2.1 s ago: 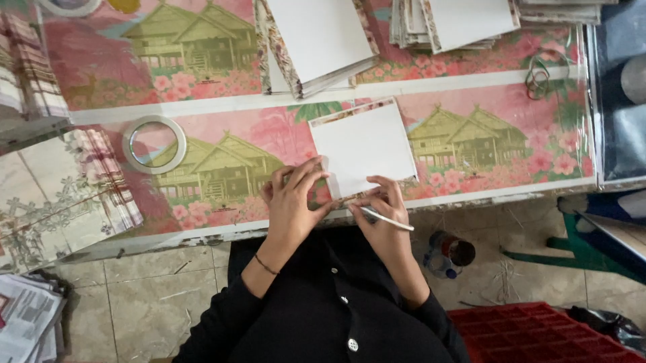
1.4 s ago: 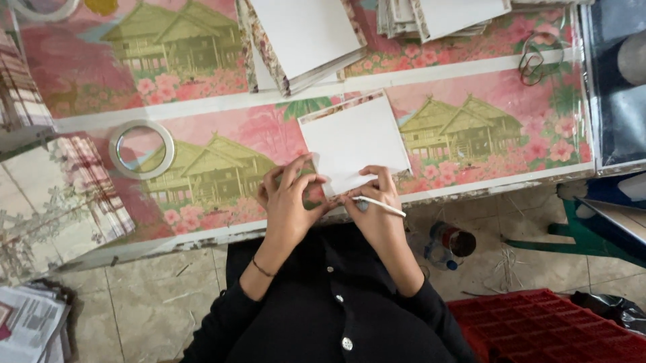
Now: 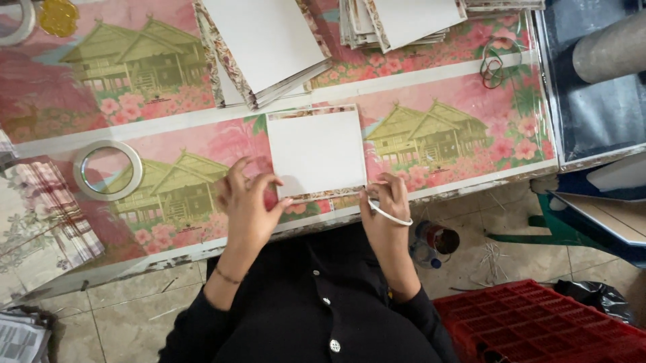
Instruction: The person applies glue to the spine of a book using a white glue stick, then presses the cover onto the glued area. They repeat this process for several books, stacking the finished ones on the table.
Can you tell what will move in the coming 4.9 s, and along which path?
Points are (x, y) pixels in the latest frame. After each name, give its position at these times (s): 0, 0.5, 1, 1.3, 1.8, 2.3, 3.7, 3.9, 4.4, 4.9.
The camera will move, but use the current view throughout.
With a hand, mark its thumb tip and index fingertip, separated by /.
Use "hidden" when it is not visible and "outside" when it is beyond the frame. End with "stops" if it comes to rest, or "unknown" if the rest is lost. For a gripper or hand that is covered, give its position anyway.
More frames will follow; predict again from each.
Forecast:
white card with floral edges: (316, 152) (317, 151) (319, 171) (348, 184) outside (402, 21) stops
white card with floral edges: (264, 38) (264, 38) (264, 38) (264, 38) (264, 38) (265, 44) (284, 157) (283, 158) (287, 157) (298, 154)
thin, nearly used-up tape roll: (390, 214) (407, 210) (410, 245) (423, 227) (445, 77) (406, 192) (312, 217) (332, 219) (387, 194) (371, 211)
left hand: (290, 202)/(277, 186) (364, 191)/(355, 171) (364, 224)/(359, 172) (367, 262)/(357, 200) (319, 207)/(313, 176) (276, 103)/(279, 79) (271, 215)/(265, 205) (272, 215)/(267, 204) (272, 213)/(261, 205) (260, 199)/(248, 190)
right hand: (363, 194)/(369, 192) (377, 191)/(381, 188) (383, 224)/(387, 215) (393, 207)/(408, 193) (409, 38)/(441, 29) (383, 167)/(376, 159) (276, 213)/(278, 210) (290, 205)/(295, 201) (350, 183)/(356, 180) (347, 198)/(351, 200)

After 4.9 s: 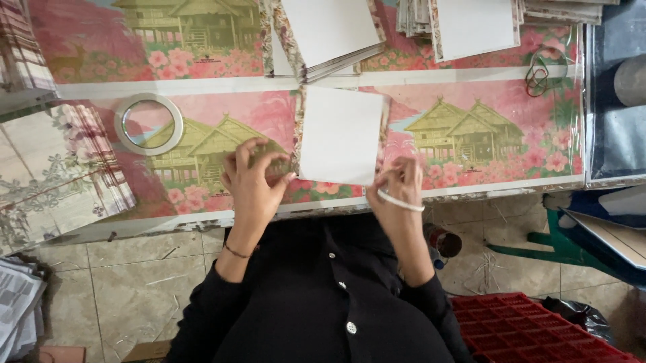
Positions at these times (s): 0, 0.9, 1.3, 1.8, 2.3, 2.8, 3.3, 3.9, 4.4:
white card with floral edges: (341, 135) (321, 136) (320, 138) (322, 135) (325, 136) (325, 136) (322, 139) (330, 140) (335, 141)
thin, nearly used-up tape roll: (400, 202) (356, 226) (361, 214) (362, 204) (424, 165) (418, 171) (417, 171) (399, 201) (387, 231)
left hand: (294, 176)/(284, 165) (310, 194)/(299, 178) (313, 198)/(299, 179) (319, 196)/(306, 185) (319, 197)/(301, 185) (321, 196)/(301, 185) (313, 201)/(296, 187) (310, 203)/(304, 175) (317, 200)/(325, 177)
right hand: (377, 187)/(381, 189) (319, 207)/(314, 194) (324, 198)/(329, 194) (323, 192)/(328, 187) (382, 154)/(392, 151) (382, 156)/(388, 156) (378, 165)/(381, 165) (365, 188)/(366, 189) (335, 239)/(338, 237)

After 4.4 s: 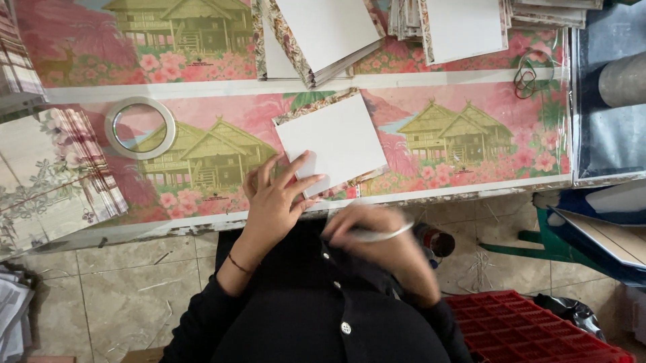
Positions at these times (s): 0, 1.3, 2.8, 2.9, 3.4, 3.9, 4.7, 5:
white card with floral edges: (331, 144) (333, 144) (332, 147) (332, 152) (328, 178) (337, 151) (342, 136) (342, 137)
thin, nearly used-up tape roll: (384, 233) (396, 208) (413, 189) (406, 198) (359, 238) (361, 222) (369, 230) (370, 215)
left hand: (313, 202)/(321, 180) (313, 203)/(317, 178) (310, 205)/(310, 184) (303, 209)/(301, 182) (299, 207)/(290, 180) (318, 198)/(311, 159) (316, 190)/(311, 169) (316, 194)/(311, 169)
right hand: (332, 242)/(335, 240) (368, 194)/(367, 194) (387, 176)/(393, 177) (383, 184)/(386, 184) (329, 240)/(328, 239) (332, 205)/(331, 199) (335, 206)/(335, 196) (336, 190)/(341, 190)

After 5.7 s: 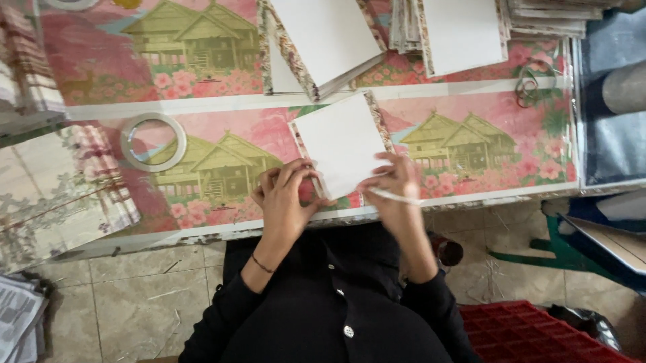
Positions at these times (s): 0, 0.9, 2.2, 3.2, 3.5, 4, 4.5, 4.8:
white card with floral edges: (341, 145) (343, 148) (304, 151) (303, 146) (304, 149) (305, 149) (304, 148) (290, 148)
thin, nearly used-up tape roll: (396, 197) (419, 195) (352, 238) (353, 208) (397, 162) (396, 154) (390, 154) (371, 179)
left hand: (327, 205)/(313, 177) (328, 203)/(311, 180) (299, 191)/(288, 185) (311, 204)/(301, 192) (313, 207)/(301, 195) (315, 208)/(301, 194) (313, 209)/(300, 198) (269, 205)/(260, 190)
right hand: (360, 188)/(367, 174) (403, 171)/(405, 177) (318, 218)/(317, 208) (317, 199)/(320, 195) (361, 160)/(368, 155) (361, 163)/(365, 155) (357, 161)/(363, 155) (341, 186)/(340, 176)

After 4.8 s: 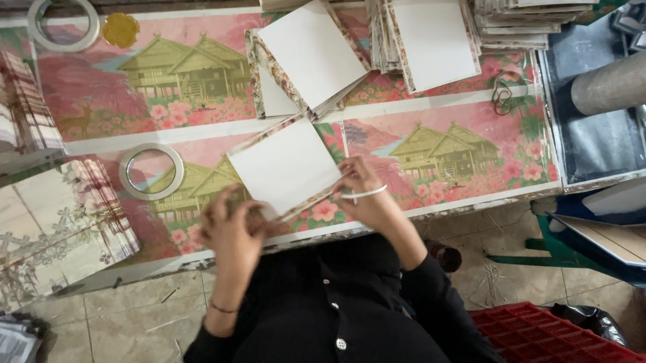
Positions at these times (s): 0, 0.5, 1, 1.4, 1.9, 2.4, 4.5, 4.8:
white card with floral edges: (286, 168) (276, 171) (277, 171) (278, 172) (280, 172) (294, 187) (401, 49) (401, 52)
thin, nearly used-up tape roll: (364, 193) (350, 211) (357, 209) (371, 197) (368, 226) (365, 264) hidden hidden
left hand: (268, 225)/(258, 211) (313, 201)/(310, 176) (316, 202)/(309, 181) (319, 202)/(312, 181) (331, 198)/(312, 183) (339, 241)/(315, 193) (346, 101)/(375, 74) (208, 192)/(178, 175)
right hand: (337, 201)/(335, 192) (324, 211)/(326, 200) (319, 205)/(319, 194) (340, 194)/(344, 190) (335, 204)/(336, 206) (327, 280)/(323, 271) (398, 319)/(396, 315) (386, 252)/(396, 258)

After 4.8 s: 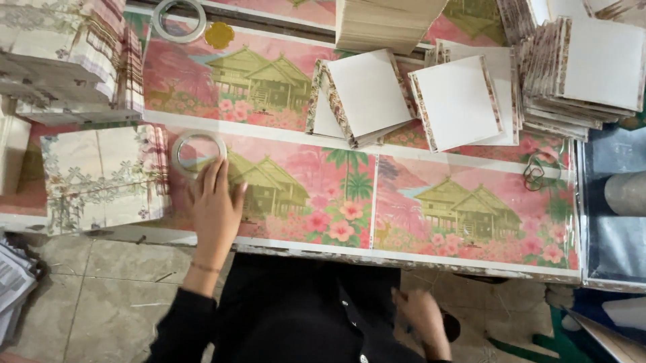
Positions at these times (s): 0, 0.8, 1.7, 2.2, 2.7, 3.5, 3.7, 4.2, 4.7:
white tape roll: (199, 153) (343, 237) (350, 259) (344, 256) (348, 256) (348, 257) (342, 260) (338, 245) (343, 239)
left hand: (247, 183)/(227, 162) (339, 232)/(344, 224) (355, 266)/(354, 257) (349, 264)/(345, 254) (345, 258)/(342, 249) (343, 258)/(343, 253) (337, 264)/(339, 256) (339, 257)/(343, 243) (335, 260)/(340, 249)
right hand: (390, 294)/(399, 303) (369, 237)/(368, 213) (358, 266)/(352, 287) (361, 270)/(349, 287) (364, 265)/(354, 285) (369, 265)/(355, 289) (362, 268)/(350, 289) (344, 264)/(338, 274) (337, 265)/(341, 272)

